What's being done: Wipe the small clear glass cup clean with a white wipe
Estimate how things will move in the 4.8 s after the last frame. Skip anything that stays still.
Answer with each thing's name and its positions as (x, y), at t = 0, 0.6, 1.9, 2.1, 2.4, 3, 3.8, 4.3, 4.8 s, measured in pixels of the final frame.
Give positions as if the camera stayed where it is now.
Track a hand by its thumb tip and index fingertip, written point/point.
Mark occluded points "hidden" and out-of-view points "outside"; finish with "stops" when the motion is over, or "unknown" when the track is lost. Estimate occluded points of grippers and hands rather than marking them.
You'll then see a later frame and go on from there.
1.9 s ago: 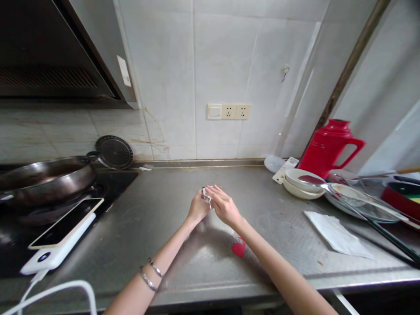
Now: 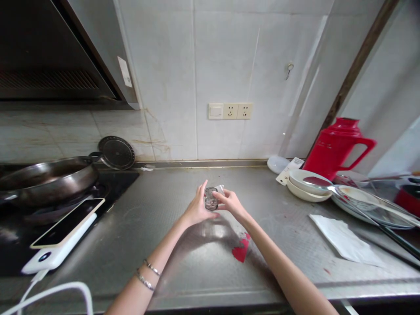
small white wipe: (220, 189) (222, 185) (205, 190) (205, 194) (210, 204) (214, 195) (217, 190) (213, 206) (214, 195)
left hand: (219, 216)/(207, 182) (220, 210)/(208, 187) (214, 207)/(208, 189) (215, 208)/(211, 191) (217, 213)/(212, 190) (223, 213)/(216, 194) (225, 213)/(218, 195) (220, 209)/(214, 195) (223, 212)/(214, 192)
right hand: (213, 193)/(211, 194) (223, 187)/(224, 198) (210, 191)/(200, 187) (213, 197)/(202, 192) (219, 206)/(205, 200) (221, 201)/(210, 191) (224, 195)/(215, 188) (224, 215)/(209, 202) (220, 199)/(210, 188)

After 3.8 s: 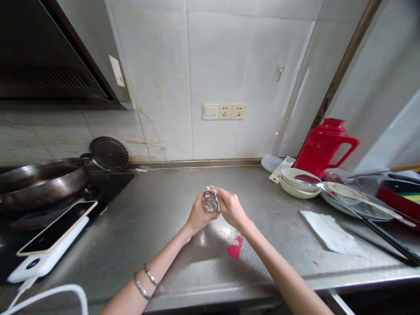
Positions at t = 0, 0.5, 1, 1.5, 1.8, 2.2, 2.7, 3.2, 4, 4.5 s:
small clear glass cup: (210, 202) (206, 198) (207, 201) (203, 195) (205, 200) (204, 196) stops
small white wipe: (211, 190) (208, 206) (209, 195) (202, 205) (204, 193) (201, 206) (207, 206) (207, 197) (218, 187) (210, 189)
left hand: (220, 212)/(213, 195) (215, 209)/(208, 195) (218, 211)/(209, 192) (211, 202)/(204, 190) (217, 209)/(208, 191) (211, 207)/(206, 192) (212, 205)/(204, 191) (211, 203)/(205, 191) (215, 205)/(208, 192) (210, 196)/(209, 194)
right hand: (218, 195)/(210, 188) (218, 214)/(204, 202) (214, 198)/(205, 188) (213, 211)/(198, 200) (211, 196)/(199, 188) (211, 209)/(195, 203) (216, 212)/(203, 204) (215, 204)/(204, 196) (222, 193)/(216, 187) (212, 201)/(207, 187)

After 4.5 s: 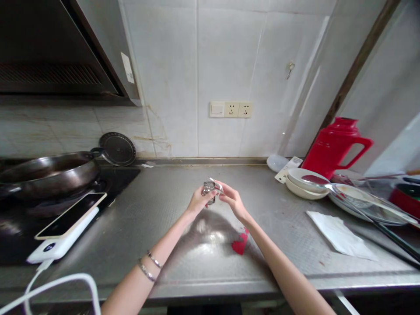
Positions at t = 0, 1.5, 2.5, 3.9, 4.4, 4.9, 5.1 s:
small white wipe: (216, 184) (223, 185) (215, 189) (223, 177) (209, 188) (213, 185) (207, 191)
left hand: (216, 190)/(214, 190) (221, 210)/(214, 186) (219, 207)/(212, 185) stops
right hand: (218, 195)/(213, 182) (221, 184)/(217, 190) (220, 196)/(212, 194) (225, 178)/(222, 187) (215, 194)/(207, 188) (217, 190)/(209, 184) (212, 195)/(205, 190)

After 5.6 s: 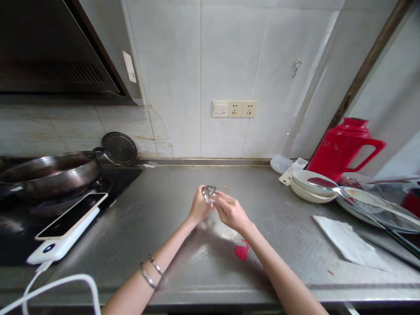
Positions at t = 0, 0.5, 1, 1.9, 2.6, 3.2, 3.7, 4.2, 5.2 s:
small white wipe: (209, 199) (224, 183) (223, 185) (217, 184) (216, 196) (225, 180) (211, 191) (211, 200) (220, 191)
left hand: (217, 204)/(207, 187) (226, 207)/(215, 191) (224, 201)/(215, 186) (224, 201)/(217, 193) (222, 197)/(218, 197) (224, 209)/(214, 191) (221, 205)/(213, 191) (217, 201)/(214, 194) (217, 195)/(212, 192)
right hand: (215, 204)/(206, 202) (227, 187)/(221, 185) (224, 189)/(221, 199) (220, 187)/(215, 190) (221, 201)/(211, 193) (227, 184)/(222, 187) (218, 198)/(208, 189) (217, 204)/(206, 198) (223, 194)/(216, 192)

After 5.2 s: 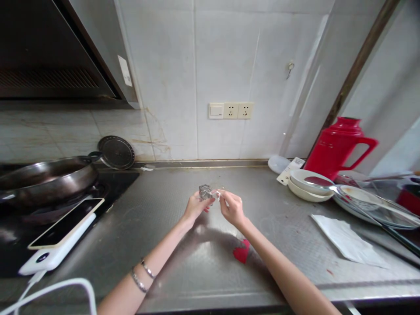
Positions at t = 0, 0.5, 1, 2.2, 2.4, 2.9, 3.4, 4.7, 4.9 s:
small clear glass cup: (205, 192) (209, 196) (207, 196) (208, 195) (212, 198) (211, 199) (207, 195) (211, 200) (210, 199)
small white wipe: (218, 193) (217, 188) (214, 188) (220, 186) (225, 181) (220, 190) (220, 178) (216, 186) (213, 191)
left hand: (215, 198)/(210, 194) (217, 200)/(214, 199) (214, 197)/(215, 197) (216, 208)/(209, 187) (219, 213)/(212, 189) (220, 212)/(212, 189) (215, 207)/(207, 186) (219, 214)/(213, 189) (219, 211)/(213, 190)
right hand: (220, 196)/(213, 195) (220, 193)/(210, 190) (209, 211)/(206, 188) (217, 187)/(212, 192) (224, 183)/(221, 191) (220, 192)/(212, 187) (222, 181)/(215, 183) (218, 189)/(212, 193) (216, 193)/(208, 189)

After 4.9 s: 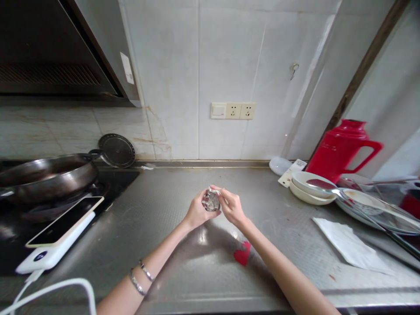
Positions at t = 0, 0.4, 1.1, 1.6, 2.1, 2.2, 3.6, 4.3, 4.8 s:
small white wipe: (215, 192) (211, 201) (215, 195) (219, 195) (218, 192) (215, 194) (206, 208) (217, 193) (221, 193)
left hand: (220, 212)/(214, 191) (219, 208)/(214, 193) (223, 213)/(216, 193) (221, 208)/(213, 191) (220, 208)/(212, 190) (218, 205)/(212, 190) (215, 209)/(208, 191) (220, 207)/(211, 191) (217, 203)/(211, 192)
right hand: (218, 195)/(210, 190) (218, 205)/(207, 197) (220, 199)/(211, 191) (223, 199)/(214, 190) (222, 198)/(213, 189) (221, 200)/(211, 192) (215, 211)/(203, 206) (221, 197)/(212, 192) (224, 197)/(217, 193)

